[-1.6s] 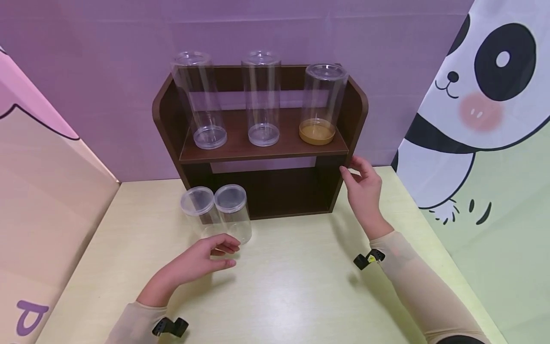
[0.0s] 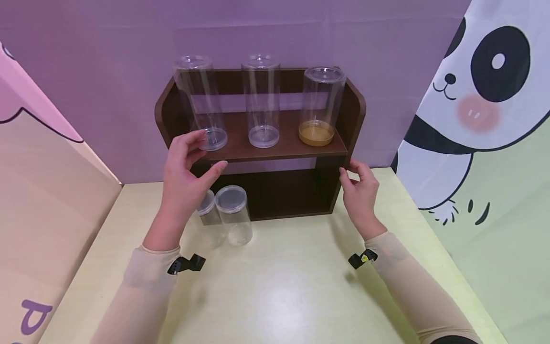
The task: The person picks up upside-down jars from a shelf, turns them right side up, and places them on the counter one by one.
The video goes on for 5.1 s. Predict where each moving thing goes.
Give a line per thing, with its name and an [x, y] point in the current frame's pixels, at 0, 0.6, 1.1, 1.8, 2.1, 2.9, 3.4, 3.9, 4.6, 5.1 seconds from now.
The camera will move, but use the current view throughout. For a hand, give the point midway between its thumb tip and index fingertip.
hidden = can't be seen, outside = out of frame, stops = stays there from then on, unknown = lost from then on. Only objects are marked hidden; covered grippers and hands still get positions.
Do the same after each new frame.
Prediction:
tall clear jar with translucent lid: [203, 102] [203, 102] [208, 103] [212, 104] [213, 108] [239, 143] [266, 173] [278, 193] [280, 205] [282, 210]
left hand: [210, 149] [202, 122] [202, 114] [207, 117] [209, 122] [233, 158] [257, 187] [268, 205] [269, 214] [271, 219]

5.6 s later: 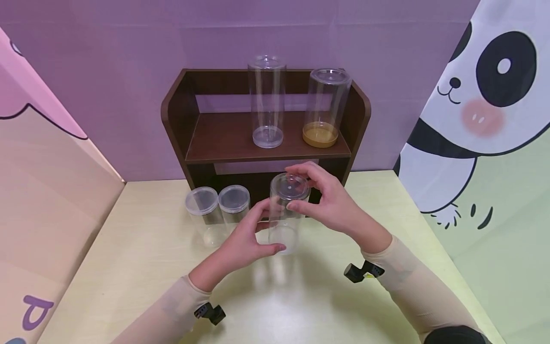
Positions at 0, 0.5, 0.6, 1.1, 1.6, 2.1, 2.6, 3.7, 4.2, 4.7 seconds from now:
tall clear jar with translucent lid: [286, 213] [287, 213] [287, 213] [288, 213] [300, 212] [295, 207] [291, 206] [280, 205] [272, 207] [277, 217]
left hand: [275, 221] [278, 226] [278, 228] [279, 231] [274, 232] [261, 221] [253, 216] [237, 204] [234, 196] [254, 198]
right hand: [280, 188] [280, 189] [280, 189] [281, 189] [309, 186] [320, 189] [320, 193] [310, 207] [298, 218] [289, 228]

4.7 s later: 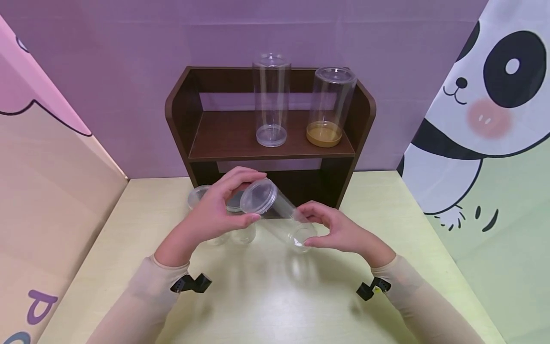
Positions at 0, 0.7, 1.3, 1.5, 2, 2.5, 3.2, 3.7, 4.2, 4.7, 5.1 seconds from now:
tall clear jar with translucent lid: [279, 216] [284, 223] [283, 223] [282, 223] [281, 222] [276, 216] [269, 209] stops
left hand: [257, 197] [281, 200] [281, 201] [280, 202] [260, 199] [227, 191] [209, 193] stops
right hand: [292, 227] [280, 231] [278, 230] [277, 231] [276, 230] [273, 227] [267, 219] [267, 222] stops

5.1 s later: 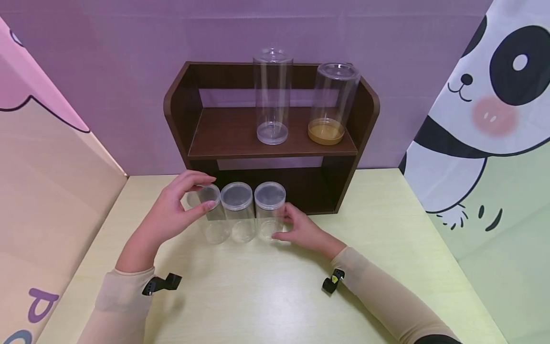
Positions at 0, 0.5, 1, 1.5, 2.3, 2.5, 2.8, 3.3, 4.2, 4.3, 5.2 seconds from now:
tall clear jar with translucent lid: [272, 97] [272, 97] [272, 97] [272, 97] [272, 97] [272, 97] [272, 97] [272, 97] [272, 97] [272, 97] [271, 111]
left hand: [209, 192] [196, 180] [175, 147] [176, 135] stops
right hand: [266, 222] [270, 221] [277, 220] [280, 220] [295, 192] [295, 178] [287, 156] [276, 126] [268, 108] [268, 108] [268, 125]

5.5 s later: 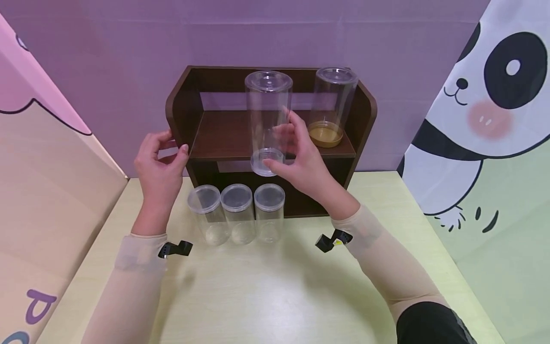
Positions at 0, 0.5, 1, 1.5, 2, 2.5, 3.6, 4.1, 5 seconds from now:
tall clear jar with translucent lid: [268, 123] [269, 143] [270, 177] [279, 194] [278, 209] [279, 215] [274, 222] [275, 220] [275, 210]
left hand: [178, 140] [179, 140] [178, 140] [179, 139] [178, 140] [173, 147] [269, 202] [248, 208] [231, 209]
right hand: [266, 137] [266, 157] [268, 189] [275, 206] [276, 220] [277, 226] [271, 232] [285, 228] [303, 211]

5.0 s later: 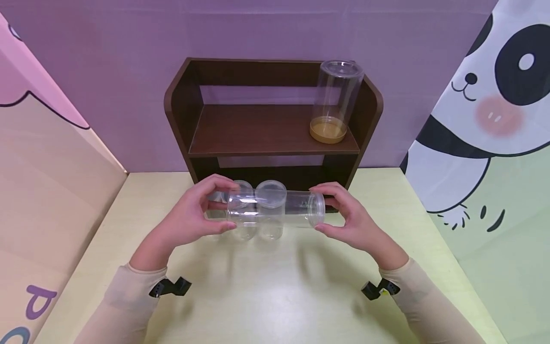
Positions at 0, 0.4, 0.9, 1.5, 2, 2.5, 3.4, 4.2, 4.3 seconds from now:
tall clear jar with translucent lid: [277, 208] [278, 208] [282, 209] [289, 211] [291, 218] [292, 224] [293, 229] [300, 220] [300, 216]
left hand: [231, 206] [232, 208] [238, 217] [251, 230] [262, 240] [273, 242] [282, 243] [271, 252] [270, 254]
right hand: [305, 209] [309, 208] [313, 199] [313, 187] [304, 191] [295, 199] [289, 208] [295, 197] [296, 194]

